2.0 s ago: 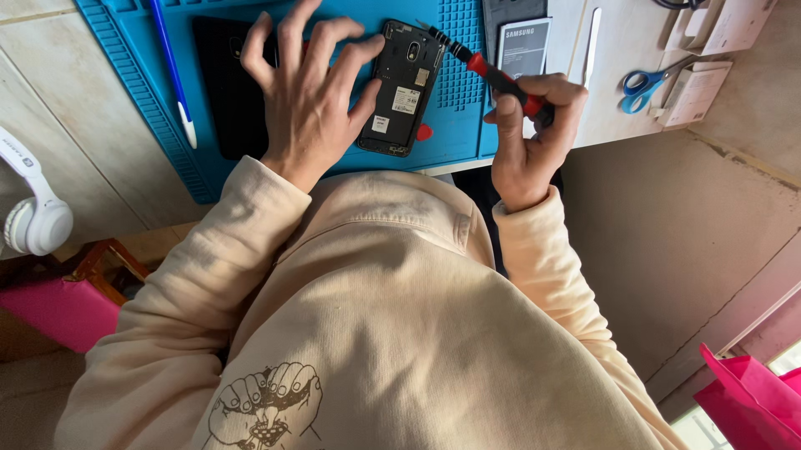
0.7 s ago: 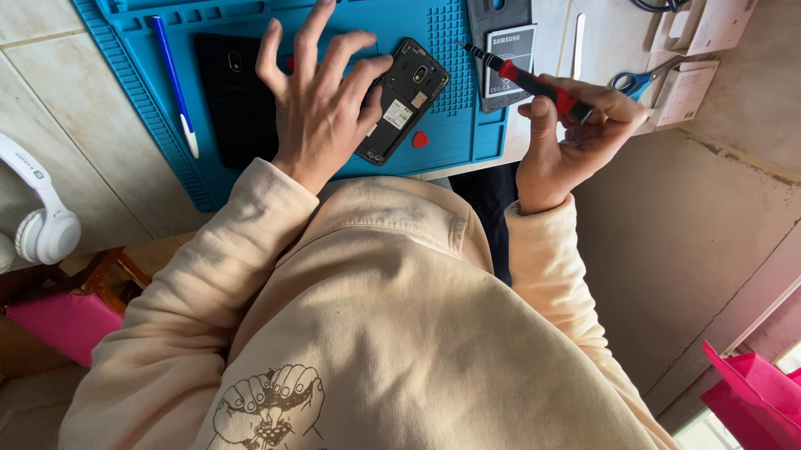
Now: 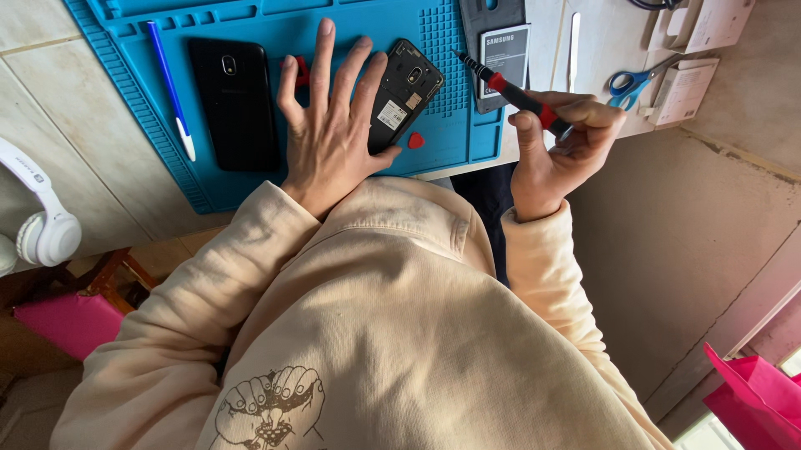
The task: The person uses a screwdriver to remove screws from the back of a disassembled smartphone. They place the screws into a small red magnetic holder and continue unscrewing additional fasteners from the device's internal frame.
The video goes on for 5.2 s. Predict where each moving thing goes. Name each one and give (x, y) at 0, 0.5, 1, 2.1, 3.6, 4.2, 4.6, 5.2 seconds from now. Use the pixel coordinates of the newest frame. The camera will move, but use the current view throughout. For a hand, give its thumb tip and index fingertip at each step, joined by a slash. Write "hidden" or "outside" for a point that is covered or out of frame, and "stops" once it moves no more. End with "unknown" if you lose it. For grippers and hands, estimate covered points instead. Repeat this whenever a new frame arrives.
red and black screwdriver: (511, 91) (520, 107) (497, 110) (480, 94) (451, 97) stops
disassembled smartphone with exposed frame: (394, 100) (375, 89) (371, 104) (370, 102) (375, 116) stops
left hand: (407, 144)/(381, 59) (356, 130)/(393, 56) (357, 137)/(397, 74) (385, 133)/(398, 72) (462, 111)/(452, 80) (446, 100)/(447, 77) (444, 98)/(454, 81) (447, 101)/(442, 88)
right hand: (519, 114)/(565, 123) (521, 125)/(563, 131) (513, 124)/(567, 111) (494, 110)/(539, 97) (442, 107)/(477, 98) (456, 102)/(473, 114) (451, 103)/(474, 116) (445, 99)/(481, 114)

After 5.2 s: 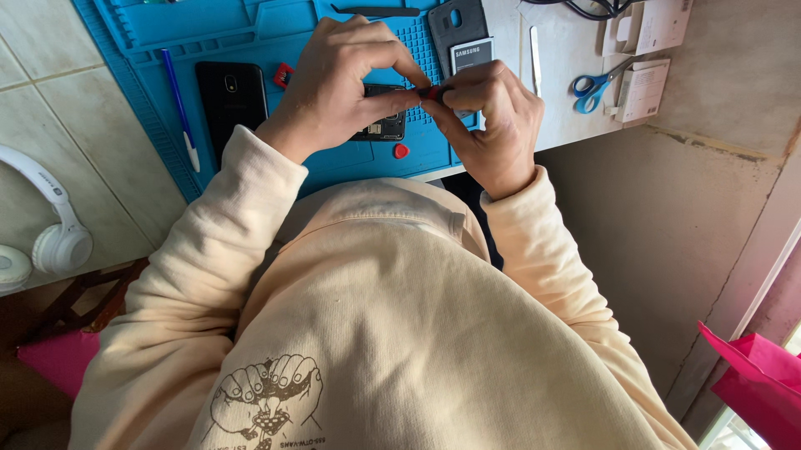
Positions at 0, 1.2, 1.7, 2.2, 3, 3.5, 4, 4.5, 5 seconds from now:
red and black screwdriver: (433, 95) (431, 98) (429, 97) (425, 98) (427, 95) (427, 95) (476, 92) (463, 102) (459, 106)
left hand: (427, 98)/(421, 87) (428, 97)/(421, 84) (430, 94)/(419, 83) (429, 82)/(412, 79) (427, 86)/(410, 78) (424, 92)/(413, 81) (357, 136)/(360, 87) (375, 140)/(365, 77) (383, 134)/(365, 60)
right hand: (424, 95)/(455, 102) (433, 102)/(448, 108) (436, 99)/(451, 109) (426, 103)/(444, 110) (422, 99)/(443, 101) (426, 100)/(443, 104) (497, 96)/(543, 97) (503, 113)/(506, 126) (439, 153)/(448, 122)

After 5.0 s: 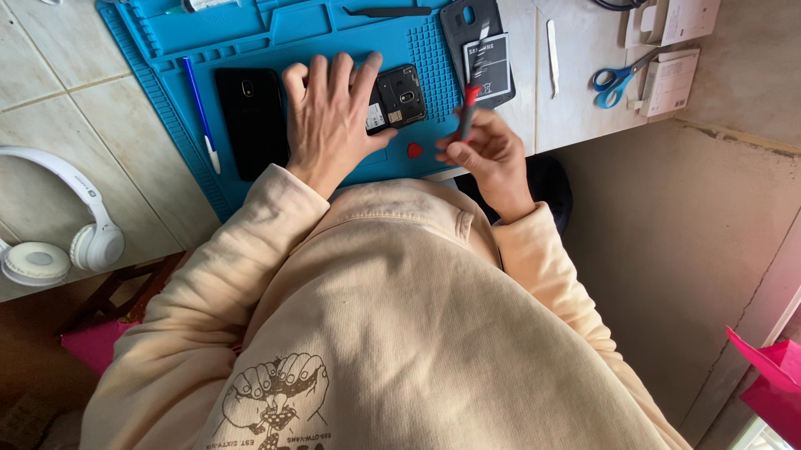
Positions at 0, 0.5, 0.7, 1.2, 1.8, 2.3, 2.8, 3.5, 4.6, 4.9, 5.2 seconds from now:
red and black screwdriver: (469, 103) (410, 119) (407, 119) (415, 102) (408, 88) (395, 136) (404, 141) (411, 133) (407, 130) stops
small red magnetic holder: (294, 83) (294, 83) (294, 83) (294, 83) (294, 83) (294, 83) (306, 93) (321, 98) stops
left hand: (393, 133)/(373, 59) (387, 133)/(369, 64) (365, 127)/(347, 78) (335, 134)/(349, 91) (341, 150)/(347, 143) (318, 124)/(317, 124) (303, 109)/(302, 60) (321, 99)/(320, 100) (321, 94)/(317, 103) stops
right hand: (449, 151)/(458, 119) (414, 151)/(421, 140) (412, 153)/(422, 144) (413, 144)/(428, 132) (413, 121)/(422, 113) (410, 161)/(420, 157) (421, 165)/(428, 161) (429, 159)/(438, 156) (424, 157)/(434, 152) stops

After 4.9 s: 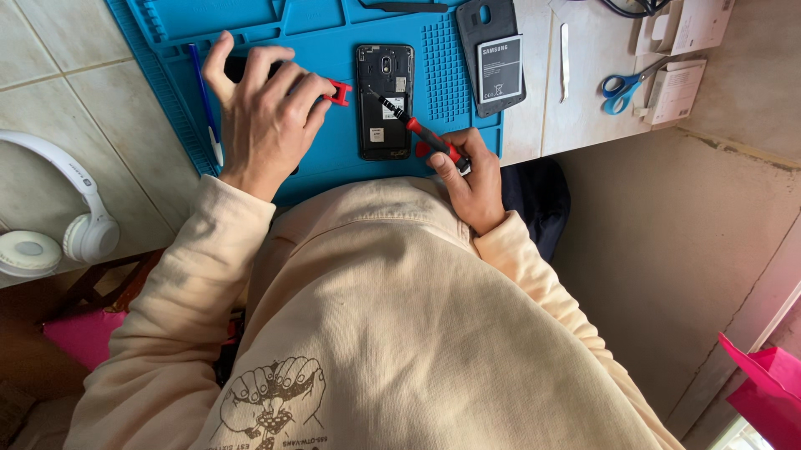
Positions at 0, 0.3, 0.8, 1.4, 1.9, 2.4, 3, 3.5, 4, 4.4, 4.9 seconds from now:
red and black screwdriver: (417, 129) (417, 127) (418, 128) (418, 126) (418, 127) (423, 123) (440, 150) (431, 158) (432, 151) (442, 151) (445, 129)
left hand: (327, 84)/(324, 94) (330, 87)/(324, 96) (324, 89)/(321, 92) (324, 85)/(318, 102) (322, 96)/(318, 99) (323, 102)/(319, 111) (348, 126)/(322, 126) (334, 120)/(320, 117) (325, 110)/(328, 88) (332, 125)/(318, 93) (225, 42)/(229, 33)
right hand: (435, 156)/(443, 151) (435, 155)/(443, 150) (436, 155)/(444, 149) (435, 154)/(443, 149) (436, 155)/(444, 149) (442, 153)/(449, 146) (474, 172)/(470, 165) (458, 178)/(463, 171) (455, 177)/(468, 162) (470, 169)/(475, 147) (474, 143)/(479, 128)

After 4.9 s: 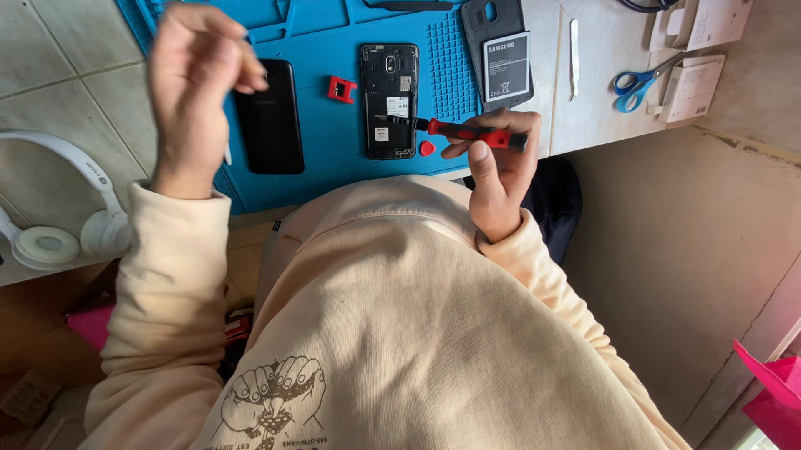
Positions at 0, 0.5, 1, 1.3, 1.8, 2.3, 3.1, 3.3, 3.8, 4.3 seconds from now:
red and black screwdriver: (451, 130) (403, 114) (350, 79) (343, 71) (339, 70) (353, 75) (442, 122) (439, 126) (439, 123) (434, 123)
left hand: (231, 45)/(236, 36) (280, 77)/(284, 73) (285, 111)/(292, 111) (286, 111)/(292, 111) (291, 115)/(297, 112) (287, 105)/(292, 109) (364, 95)/(357, 90) (361, 99)/(356, 95) (349, 95)/(355, 91) (346, 96)/(348, 86)
right hand: (480, 145)/(485, 128) (413, 141)/(437, 129) (367, 103)/(388, 87) (361, 95)/(380, 77) (359, 94)/(376, 76) (377, 99)/(398, 80) (460, 136)/(479, 129) (458, 143)/(477, 133) (461, 138)/(479, 128) (457, 136)/(475, 126)

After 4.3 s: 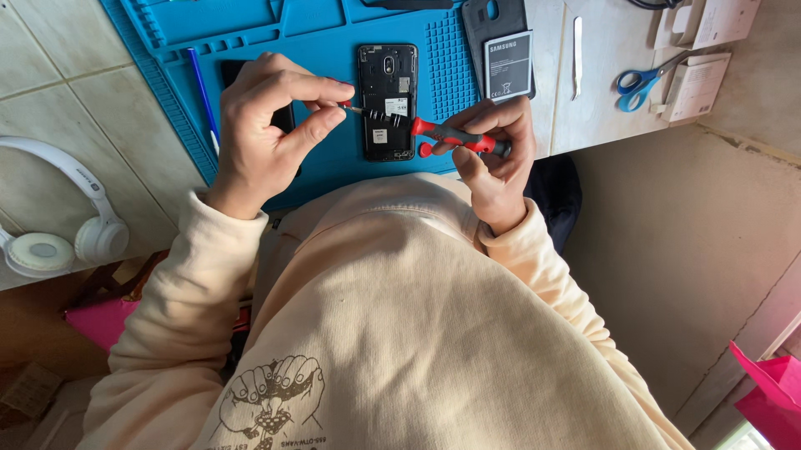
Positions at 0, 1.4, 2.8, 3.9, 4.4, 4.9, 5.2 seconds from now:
red and black screwdriver: (433, 130) (445, 146) (463, 143) (455, 138) stops
left hand: (342, 103)/(345, 93) (325, 97)/(326, 99) (333, 102)/(328, 80) (341, 117)/(320, 75) stops
right hand: (457, 144)/(475, 133) (472, 175)/(499, 153) (508, 169)/(540, 144) (496, 152)/(528, 139) stops

